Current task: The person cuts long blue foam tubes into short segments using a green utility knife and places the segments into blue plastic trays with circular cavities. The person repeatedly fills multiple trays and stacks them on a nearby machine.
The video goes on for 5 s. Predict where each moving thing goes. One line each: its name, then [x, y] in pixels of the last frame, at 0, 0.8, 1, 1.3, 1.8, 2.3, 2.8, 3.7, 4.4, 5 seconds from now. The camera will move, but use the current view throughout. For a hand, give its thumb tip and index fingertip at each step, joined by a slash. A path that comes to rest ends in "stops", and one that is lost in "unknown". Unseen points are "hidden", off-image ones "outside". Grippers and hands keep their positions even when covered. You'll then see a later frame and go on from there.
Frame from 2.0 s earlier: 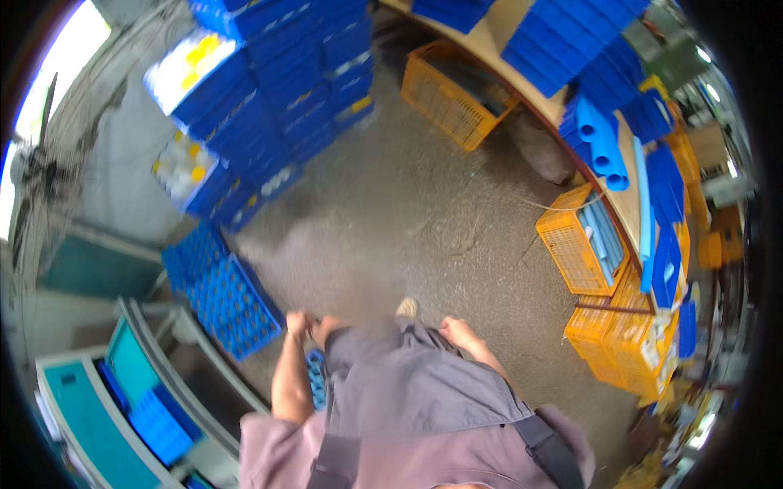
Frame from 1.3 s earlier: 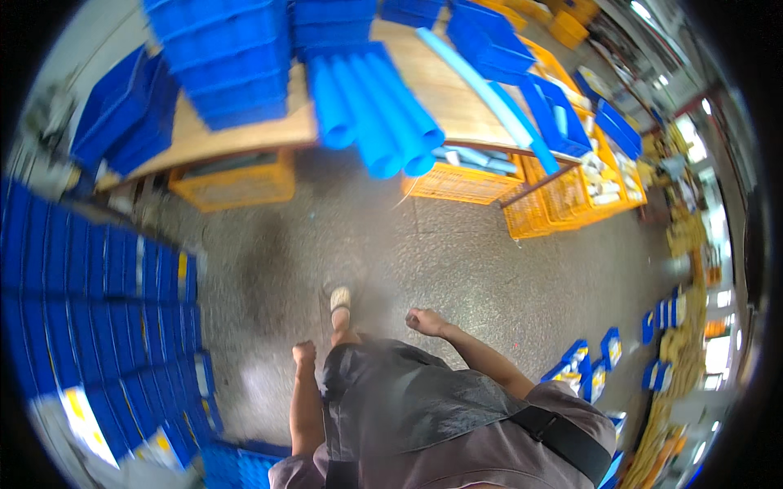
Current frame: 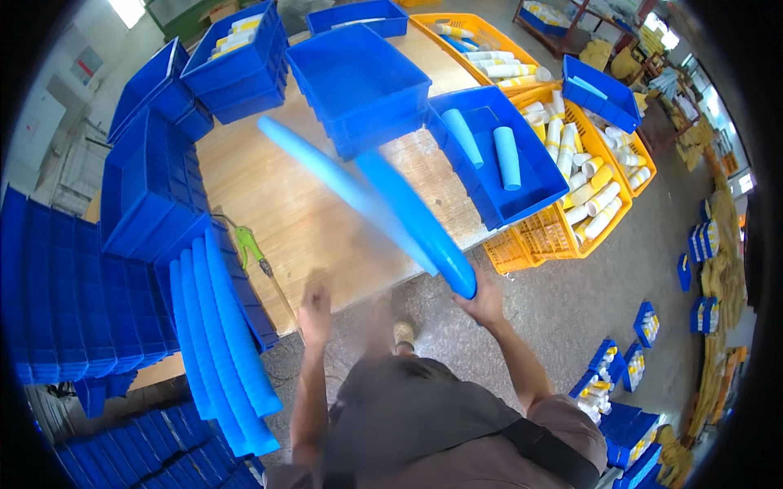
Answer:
long stack of blue cups: [418, 220] [378, 221] [401, 236] [426, 206] [365, 279] [321, 348] [303, 333] [327, 332] [330, 344] [351, 332]
blue plastic tray: [357, 76] [344, 66] [305, 113] [328, 267] [331, 258] stops
left hand: [325, 292]/[323, 291] [345, 116]/[335, 108] [312, 232]/[303, 230] [360, 367]/[361, 359] [279, 233]/[277, 234] [295, 253]/[327, 249] [270, 274]/[299, 266] [297, 276]/[332, 271] [295, 304]/[330, 296] [317, 300]/[353, 296]
right hand: [456, 294]/[471, 264] [414, 280]/[427, 247] [419, 278]/[429, 241] [460, 280]/[467, 248] [427, 301]/[410, 275] [331, 201]/[310, 217] [306, 223]/[293, 244] [329, 220]/[318, 238] [310, 251]/[300, 272] [345, 226]/[332, 248]

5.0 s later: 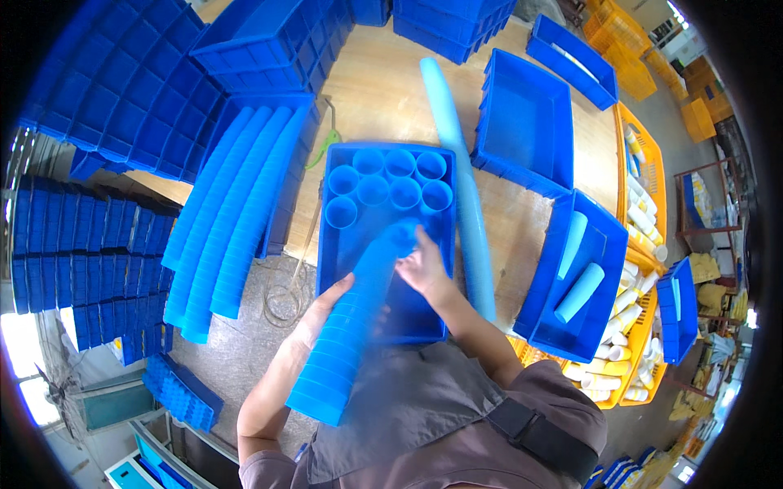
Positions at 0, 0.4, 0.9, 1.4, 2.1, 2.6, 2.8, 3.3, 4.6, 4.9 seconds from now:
long stack of blue cups: [349, 324] [350, 346] [343, 353] [360, 353] [335, 357] [346, 355] [364, 351] [376, 320] [345, 332] hidden
left hand: [346, 273]/[376, 292] [339, 299]/[369, 306] [322, 326]/[358, 334] [345, 336]/[379, 340] [317, 345]/[351, 347] [337, 364]/[336, 346] [362, 362]/[357, 329] [351, 329]/[350, 314] [327, 323]/[345, 306] [332, 274]/[340, 248]
right hand: [422, 227]/[394, 229] [394, 240]/[364, 256] [345, 283]/[332, 292] [408, 271]/[380, 284] [361, 274]/[344, 289] [366, 346]/[362, 298] [378, 347]/[359, 318] [426, 308]/[425, 275] [400, 304]/[402, 295] [389, 322]/[391, 306]

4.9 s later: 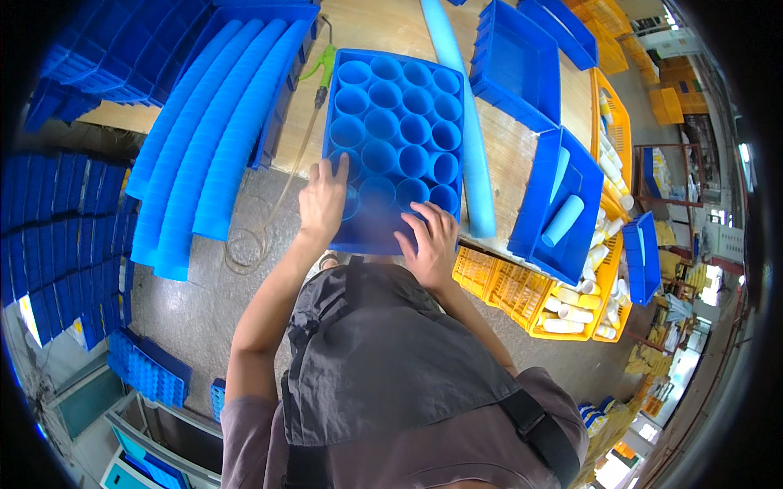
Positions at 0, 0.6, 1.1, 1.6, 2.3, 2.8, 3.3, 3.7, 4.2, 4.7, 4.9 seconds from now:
long stack of blue cups: [242, 126] [248, 116] [277, 200] [217, 339] [302, 385] [319, 421] [276, 395] [276, 388] [267, 403] [215, 371] [212, 331]
left hand: [331, 186]/[342, 156] [219, 182]/[210, 159] [236, 358]/[210, 312] [287, 262]/[286, 252] [328, 324]/[329, 292] [343, 363]/[320, 305] [295, 327]/[286, 292] [309, 318]/[297, 286] [297, 326]/[281, 287] [209, 244]/[251, 252] [213, 170]/[250, 183]
right hand: [400, 234]/[406, 215] [373, 228]/[377, 204] [367, 110]/[367, 67] [302, 246]/[288, 225] [446, 218]/[469, 192] [409, 254]/[422, 218] [388, 204]/[370, 198] [396, 263]/[417, 226] [368, 262]/[381, 218] [348, 245]/[361, 194] [410, 186]/[437, 157]

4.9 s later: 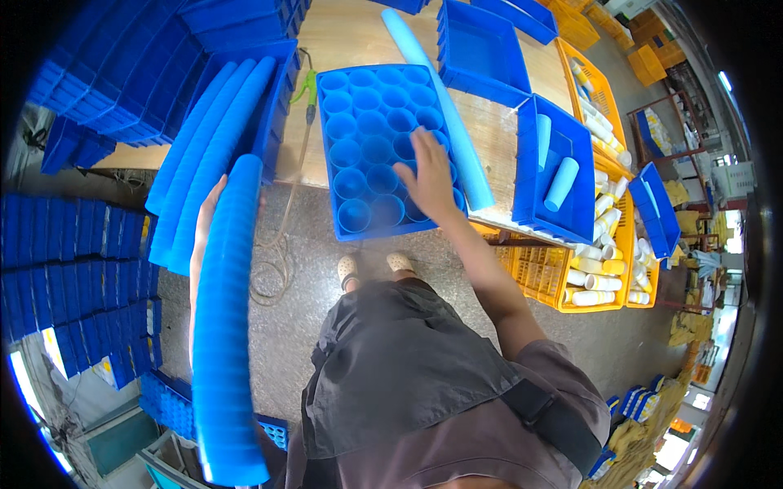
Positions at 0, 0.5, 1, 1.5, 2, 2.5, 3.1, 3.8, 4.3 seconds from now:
blue plastic tray: [388, 148] [388, 148] [377, 156] [334, 302] [229, 383] [159, 394] [155, 456] [164, 478] [163, 476]
long stack of blue cups: [226, 318] [399, 187] [494, 82] [478, 45] stops
left hand: [223, 177]/[256, 188] [342, 145]/[339, 136] [373, 233]/[377, 228] [290, 359]/[284, 356] [227, 425]/[222, 430] [326, 453]/[328, 451] [275, 479]/[279, 477] outside outside
right hand: [398, 169]/[415, 138] [476, 228]/[439, 203] [518, 94]/[484, 89] [359, 218]/[378, 218] [232, 323]/[237, 323] [150, 368]/[151, 368] [141, 445]/[146, 441] [158, 468]/[161, 463] [164, 447]/[169, 443]

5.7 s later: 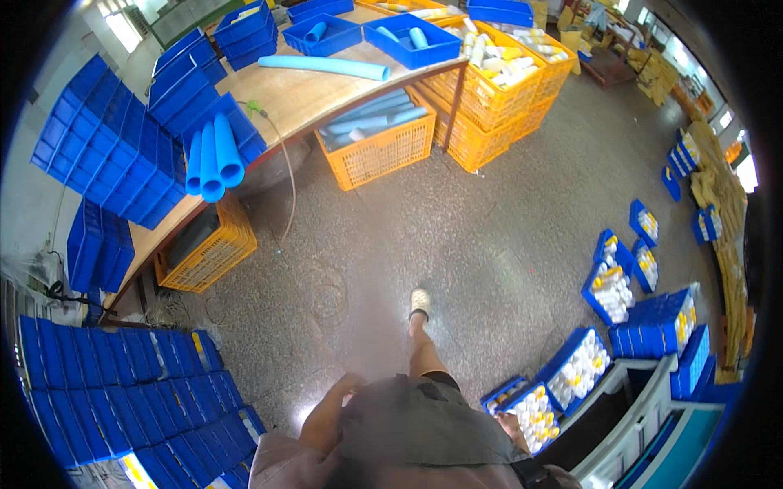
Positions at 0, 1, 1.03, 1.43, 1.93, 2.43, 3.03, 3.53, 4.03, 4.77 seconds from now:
long stack of blue cups: [316, 33] [316, 33] [316, 33] [316, 33] [316, 33] [316, 33] [316, 33] [316, 33] [316, 33] [343, 92]
long stack of light blue cups: [325, 66] [320, 70] [320, 71] [322, 51] [415, 23] stops
short stack of light blue cups: [418, 38] [418, 38] [418, 38] [418, 38] [418, 38] [401, 39] [373, 50] [391, 21] [407, 19] [391, 28]
short stack of light blue cups: [388, 34] [388, 34] [388, 34] [388, 34] [388, 34] [388, 34] [382, 37] [369, 16] [391, 11] hidden
blue plastic tray: [323, 35] [323, 35] [323, 35] [323, 35] [323, 35] [323, 35] [323, 35] [323, 35] [323, 61] [340, 63]
left hand: [361, 383]/[362, 385] [323, 109]/[323, 111] [325, 102]/[324, 104] [335, 57]/[339, 65] [431, 53]/[407, 49] [406, 40]/[390, 44] [377, 54]/[364, 53] [346, 36]/[337, 30] [348, 87]/[342, 82] [350, 63]/[332, 56]
right hand: [498, 409]/[493, 412] [367, 95]/[369, 81] [365, 98]/[368, 86] [405, 65]/[398, 68] [466, 45]/[466, 38] [427, 35]/[421, 28] [396, 42]/[383, 35] [400, 25]/[397, 13] [414, 23]/[418, 13] [404, 28]/[408, 21]

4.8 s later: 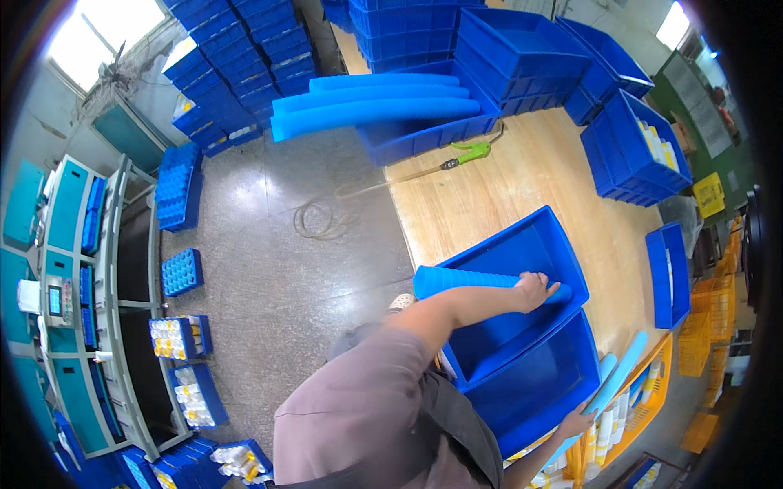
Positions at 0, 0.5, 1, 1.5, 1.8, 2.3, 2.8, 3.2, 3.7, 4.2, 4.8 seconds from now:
long stack of blue cups: [489, 286] [439, 328] [435, 278] [456, 245] [459, 266] [452, 252] [446, 244] [458, 238] [462, 228] [455, 253] [450, 272]
left hand: [532, 306]/[555, 281] [541, 282]/[543, 307] [534, 249]/[536, 278] [523, 235]/[520, 261] [512, 229]/[511, 260] [509, 220]/[512, 256] [502, 210]/[508, 247] [521, 214]/[520, 242] [528, 205]/[534, 238] [505, 231]/[504, 271] [522, 254]/[515, 282]
right hand: [585, 402]/[597, 410] [574, 306]/[551, 290] [564, 280]/[548, 263] [545, 275]/[533, 269] [538, 295]/[544, 295] [547, 282]/[553, 282] [508, 265]/[512, 265] [520, 261]/[526, 256] [524, 266]/[547, 256] [541, 279]/[556, 282] [542, 285]/[518, 267]

